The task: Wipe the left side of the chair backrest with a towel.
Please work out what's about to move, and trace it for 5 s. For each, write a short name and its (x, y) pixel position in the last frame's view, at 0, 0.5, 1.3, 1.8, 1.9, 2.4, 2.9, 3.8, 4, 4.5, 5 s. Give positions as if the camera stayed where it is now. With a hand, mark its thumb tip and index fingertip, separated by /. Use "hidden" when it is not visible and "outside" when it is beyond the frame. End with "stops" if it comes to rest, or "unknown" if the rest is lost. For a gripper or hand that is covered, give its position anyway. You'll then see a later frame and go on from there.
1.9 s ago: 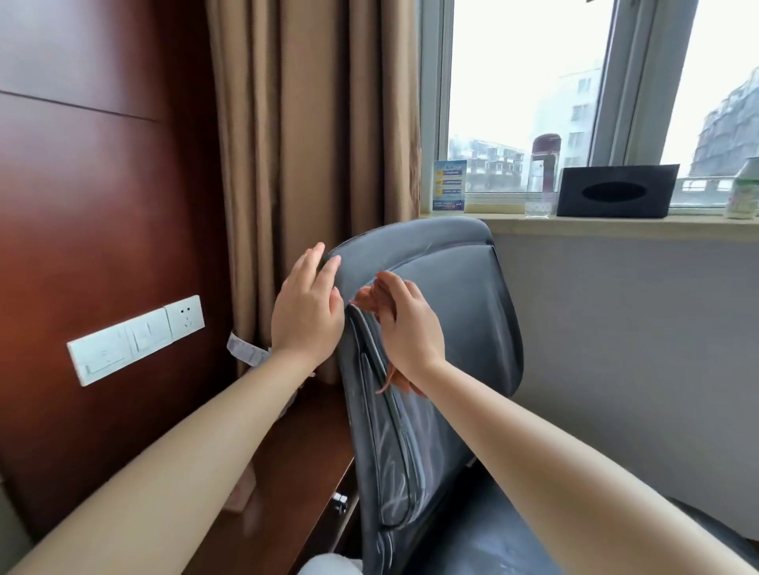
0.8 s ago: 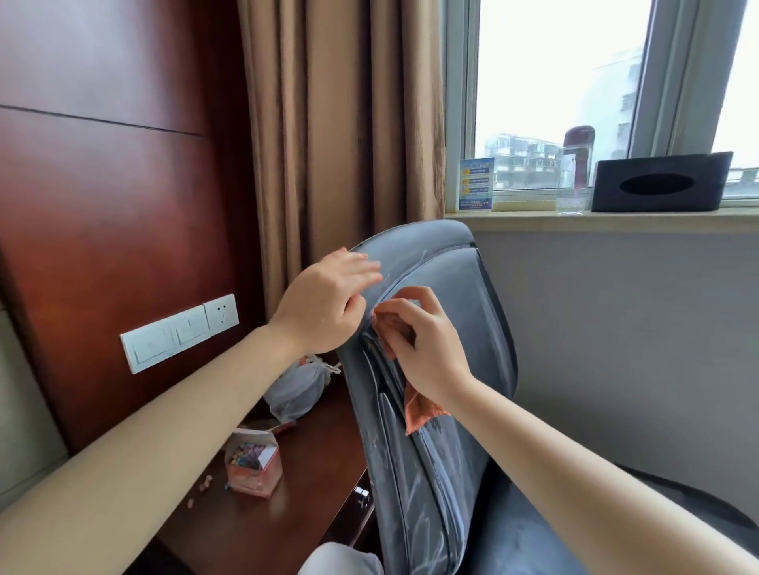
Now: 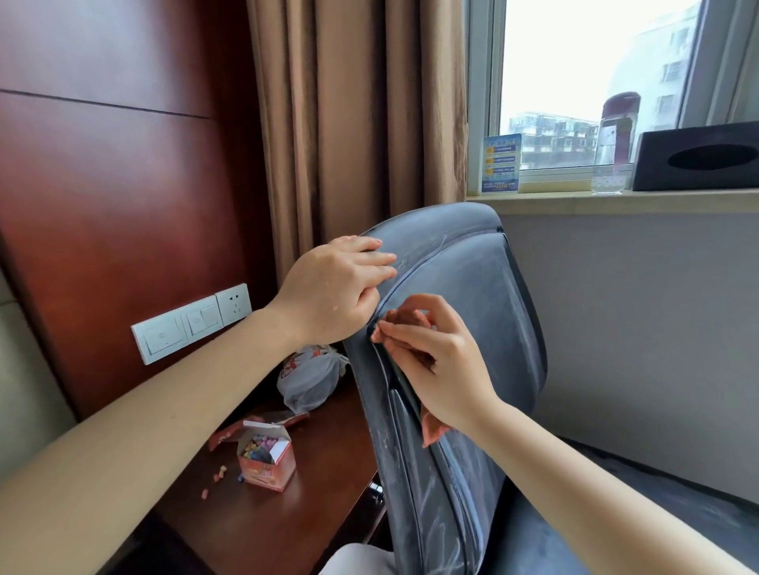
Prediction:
orange towel: (429, 409) (431, 421) (434, 427) (442, 426) (437, 415) (435, 424) (433, 428) (425, 405) (425, 390) stops
left hand: (368, 282)/(385, 279) (378, 277)/(389, 281) (379, 271)/(389, 275) (376, 266)/(391, 274) (377, 269)/(390, 275) (374, 277)/(385, 283) (369, 274)/(381, 280) (359, 268)/(378, 271) (359, 263)/(378, 269) stops
right hand: (388, 333)/(376, 324) (394, 357)/(379, 344) (401, 366)/(389, 359) (398, 353)/(389, 348) (393, 340)/(384, 332) (395, 351)/(385, 351) (397, 362)/(391, 365) (369, 317)/(362, 318) (376, 298)/(372, 301) (376, 311)/(366, 311) (374, 303)/(370, 302)

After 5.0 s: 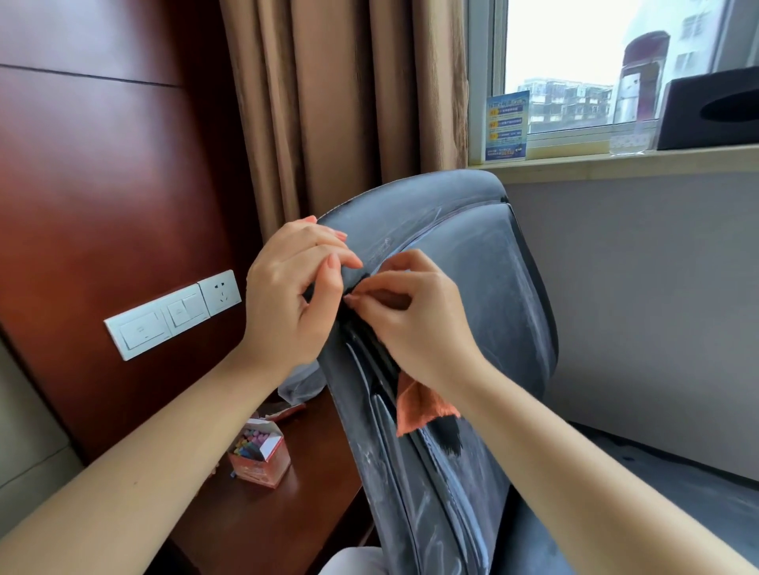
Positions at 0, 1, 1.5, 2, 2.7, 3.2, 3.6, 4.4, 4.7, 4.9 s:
orange towel: (417, 397) (419, 391) (434, 362) (436, 362) (444, 359) (450, 339) (445, 352) (454, 333) (451, 336) (449, 340)
left hand: (317, 243)/(346, 257) (313, 244)/(346, 258) (316, 244)/(348, 259) (318, 243)/(347, 264) (383, 239)/(392, 214) (392, 216)/(412, 200) (421, 205)/(430, 196) (428, 201)/(440, 198) stops
right hand: (349, 291)/(344, 289) (361, 286)/(355, 285) (383, 260)/(376, 254) (383, 258)/(375, 257) (388, 261)/(382, 260) (395, 247)/(389, 248) (389, 263)/(379, 261) (400, 242)/(393, 242) (392, 248)/(389, 252) (395, 250)/(388, 255)

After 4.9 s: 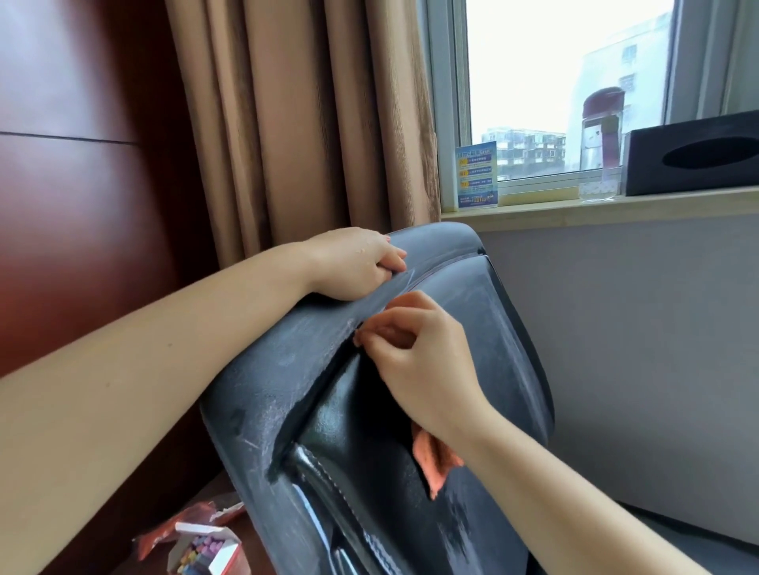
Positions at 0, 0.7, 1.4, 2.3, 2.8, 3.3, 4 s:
orange towel: (432, 449) (439, 435) (432, 498) (455, 412) (450, 410) (447, 423) (448, 423)
left hand: (393, 265)/(411, 266) (384, 265)/(407, 270) (378, 267)/(403, 272) (374, 266)/(401, 271) (369, 265)/(402, 272) (366, 264)/(402, 267) (363, 262)/(399, 268)
right hand: (359, 331)/(351, 340) (366, 320)/(361, 328) (327, 383)/(316, 390) (379, 309)/(375, 317) (389, 297)/(383, 300) (386, 299)/(383, 307) (385, 301)/(379, 309)

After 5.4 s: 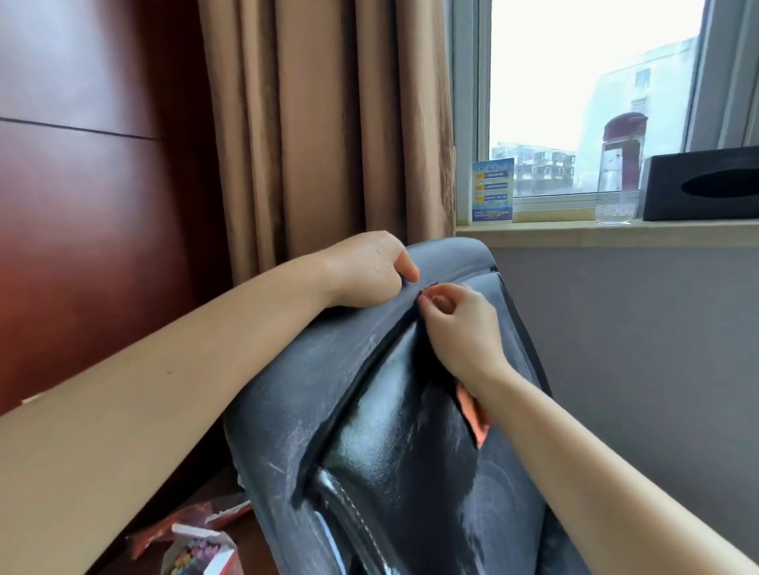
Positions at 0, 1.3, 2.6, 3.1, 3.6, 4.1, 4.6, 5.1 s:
orange towel: (471, 405) (488, 441) (477, 373) (487, 443) (480, 412) outside (476, 457) outside
left hand: (384, 274)/(419, 276) (380, 286)/(397, 296) (392, 266)/(410, 280) (393, 266)/(419, 269) (387, 272)/(428, 282) (380, 269)/(416, 295) (376, 274)/(410, 283) (384, 269)/(415, 280)
right hand: (426, 289)/(418, 308) (415, 316)/(430, 329) (425, 285)/(418, 293) (403, 329)/(397, 340) (410, 322)/(403, 337) outside (391, 336)/(384, 346) (367, 411)/(357, 412)

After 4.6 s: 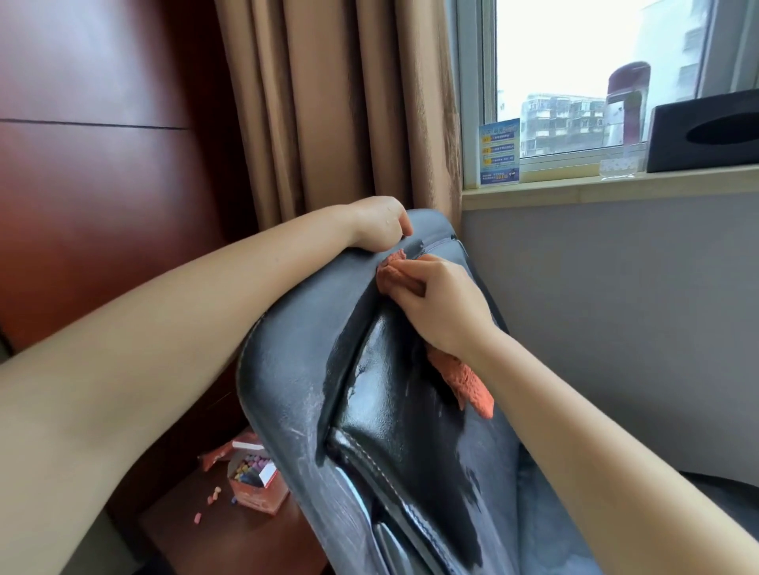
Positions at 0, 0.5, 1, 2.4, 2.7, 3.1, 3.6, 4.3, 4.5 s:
orange towel: (448, 362) (443, 418) (456, 323) (471, 298) (470, 309) (472, 302) (474, 298) (474, 294) (478, 289)
left hand: (375, 232)/(403, 238) (381, 227)/(410, 237) (388, 226)/(411, 228) (402, 224)/(415, 229) (406, 225)/(424, 220) (409, 225)/(424, 225) (409, 223)/(425, 225) (415, 226)/(420, 232) (416, 227)/(422, 232)
right hand: (382, 276)/(379, 285) (358, 318)/(353, 321) (409, 243)/(405, 252) (426, 235)/(426, 250) (419, 250)/(419, 256) (437, 231)/(430, 236) (440, 229)/(437, 239) (445, 228)/(441, 243) (448, 228)/(445, 239)

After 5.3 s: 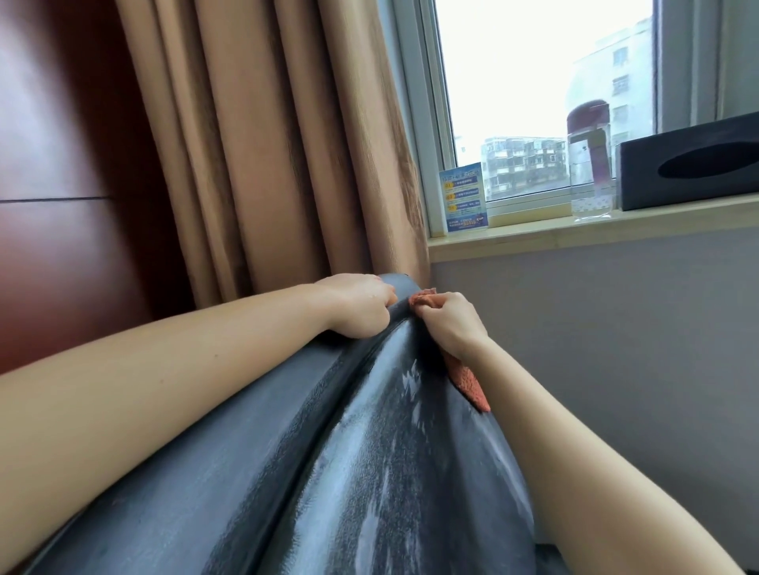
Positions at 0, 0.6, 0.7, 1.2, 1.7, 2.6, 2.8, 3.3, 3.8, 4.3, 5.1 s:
orange towel: (459, 369) (457, 375) (459, 365) (396, 322) (458, 370) (370, 362) (365, 369) (409, 456) outside hidden hidden
left hand: (369, 304)/(385, 307) (369, 305)/(383, 308) (369, 305)/(384, 307) (371, 306)/(388, 309) (370, 302)/(399, 301) (364, 301)/(394, 298) (362, 302)/(387, 315) (349, 328)/(373, 344) (300, 356)/(331, 374) (268, 462)/(326, 460) (190, 485)/(263, 453)
right hand: (415, 301)/(408, 308) (413, 295)/(407, 300) (422, 292)/(417, 296) (392, 327)/(376, 331) (422, 293)/(414, 298) (362, 371)/(346, 377) (356, 374)/(346, 388) (353, 366)/(342, 390) outside unknown

